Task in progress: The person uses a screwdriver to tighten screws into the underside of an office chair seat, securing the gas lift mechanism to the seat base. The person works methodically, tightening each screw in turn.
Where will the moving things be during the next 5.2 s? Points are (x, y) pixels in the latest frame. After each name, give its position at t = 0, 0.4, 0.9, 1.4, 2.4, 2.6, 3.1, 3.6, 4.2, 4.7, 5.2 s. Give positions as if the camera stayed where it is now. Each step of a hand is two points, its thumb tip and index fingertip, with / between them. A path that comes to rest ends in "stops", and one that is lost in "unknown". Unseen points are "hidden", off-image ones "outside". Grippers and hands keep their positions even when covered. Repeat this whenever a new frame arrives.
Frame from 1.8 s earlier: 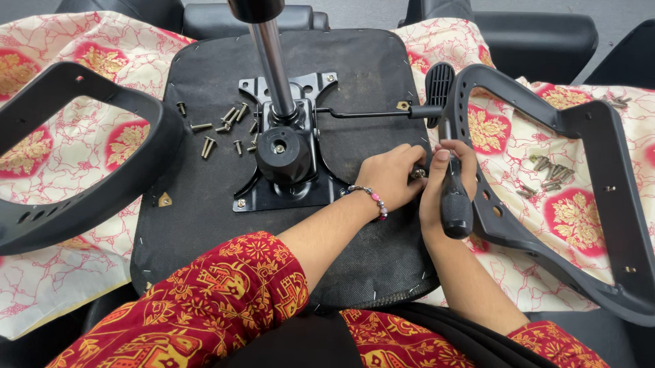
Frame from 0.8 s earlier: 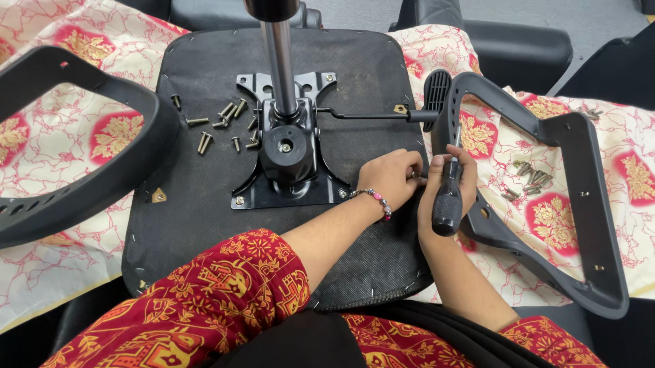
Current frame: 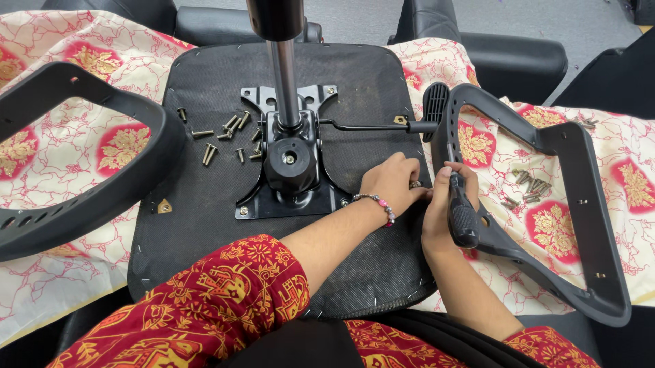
black-handled screwdriver: (458, 199) (459, 200) (457, 200) (458, 200) (451, 187) (460, 184) (498, 158) (483, 147) (461, 121) (446, 120) (464, 111)
left hand: (424, 192)/(410, 182) (421, 192)/(410, 191) (425, 186)/(413, 174) (419, 199)/(418, 163) (419, 183)/(410, 171) (419, 183)/(412, 178) (416, 187)/(418, 181) (415, 186)/(420, 181) (413, 186)/(419, 181) (424, 194)/(412, 184) (417, 187)/(420, 175)
right hand: (446, 169)/(446, 167) (446, 170)/(449, 167) (444, 169)/(447, 166) (446, 169)/(449, 166) (430, 168)/(439, 158) (429, 164)/(435, 155) (449, 156)/(456, 157) (439, 151)/(445, 154) (428, 138)/(431, 132) (423, 143)/(426, 133) (456, 131)/(441, 124)

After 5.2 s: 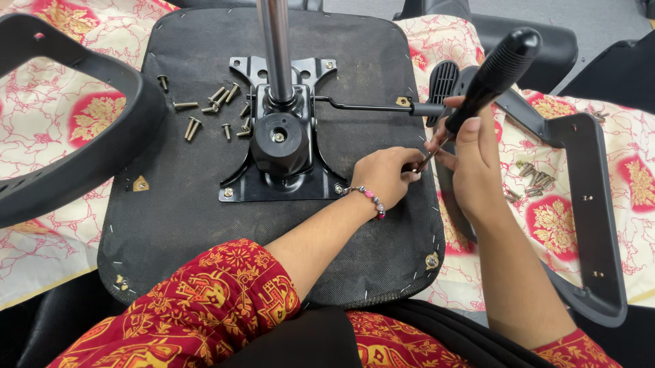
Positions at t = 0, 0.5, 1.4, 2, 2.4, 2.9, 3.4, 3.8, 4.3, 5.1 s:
black-handled screwdriver: (478, 94) (472, 102) (470, 96) (482, 98) (474, 96) (473, 98) (490, 110) (483, 108) (476, 134) (472, 105)
right hand: (468, 116)/(451, 107) (441, 120)/(450, 109) (454, 117)/(444, 106) (452, 119)/(454, 105) (445, 122)/(453, 113) (456, 122)/(445, 114) (447, 131)/(466, 108) (457, 133)/(447, 125) (436, 138)/(439, 142) (449, 125)/(437, 124)

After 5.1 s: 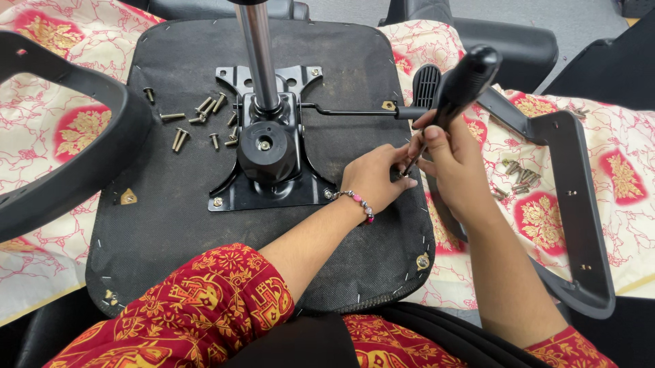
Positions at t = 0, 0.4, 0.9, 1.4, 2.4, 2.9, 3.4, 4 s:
black-handled screwdriver: (452, 105) (455, 99) (466, 113) (469, 110) (458, 110) (473, 113) (454, 107) (471, 119)
left hand: (411, 185)/(412, 154) (404, 178)/(410, 148) (410, 182)/(406, 166) (406, 179)/(405, 164) (409, 181)/(413, 152) (408, 177)/(409, 164) (411, 183)/(408, 158) (406, 178)/(405, 167)
right hand: (432, 126)/(421, 125) (423, 121)/(428, 118) (449, 129)/(429, 122) (431, 128)/(434, 127) (420, 131)/(434, 121) (448, 134)/(435, 126) (423, 131)/(434, 115) (419, 134)/(434, 124)

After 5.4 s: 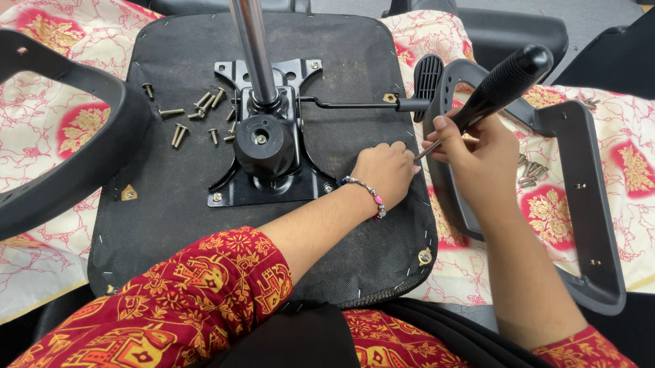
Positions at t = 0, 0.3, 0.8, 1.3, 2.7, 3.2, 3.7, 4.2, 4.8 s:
black-handled screwdriver: (484, 101) (490, 105) (480, 106) (502, 127) (483, 106) (472, 106) (463, 102) (461, 92) (460, 95)
right hand: (442, 120)/(447, 121) (453, 123)/(452, 117) (434, 130)/(445, 125) (453, 124)/(456, 136) (438, 99)/(441, 137) (436, 95)/(426, 131) (411, 145)/(395, 130) (414, 106)/(417, 119) (431, 80)/(429, 102)

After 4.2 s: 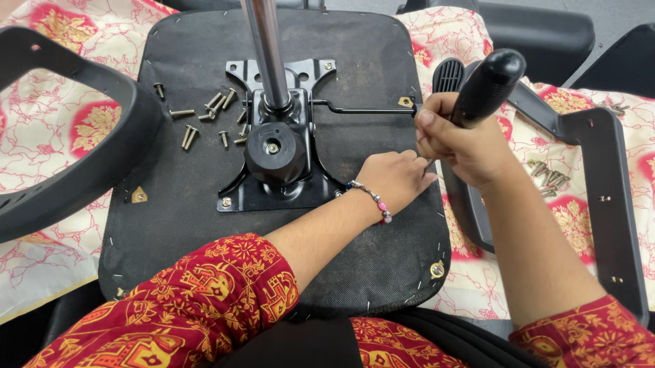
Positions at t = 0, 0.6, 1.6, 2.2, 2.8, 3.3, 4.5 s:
black-handled screwdriver: (476, 102) (475, 105) (485, 108) (473, 107) (467, 107) (487, 99) (460, 129)
right hand: (426, 115)/(429, 128) (444, 89)/(441, 111) (428, 132)/(415, 138) (431, 100)/(425, 106) (417, 144)/(399, 127) (428, 124)/(416, 129) (405, 147)/(407, 140)

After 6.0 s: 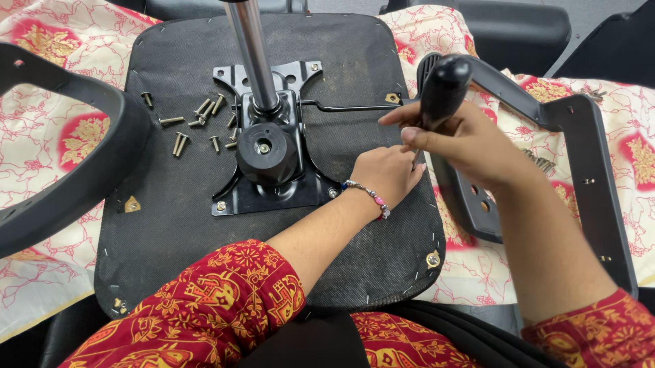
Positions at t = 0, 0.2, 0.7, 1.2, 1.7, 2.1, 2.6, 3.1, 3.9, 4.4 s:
black-handled screwdriver: (438, 102) (451, 108) (427, 94) (439, 107) (479, 106) (518, 172) (522, 196) (520, 206) (495, 120) (480, 117)
right hand: (402, 138)/(389, 123) (402, 150)/(384, 124) (389, 118)/(377, 113) (399, 115)/(392, 111) (437, 125)/(431, 115) (486, 153)/(475, 149) (490, 173)/(488, 162) (490, 182)/(494, 174) (454, 125)/(456, 131) (440, 123)/(446, 130)

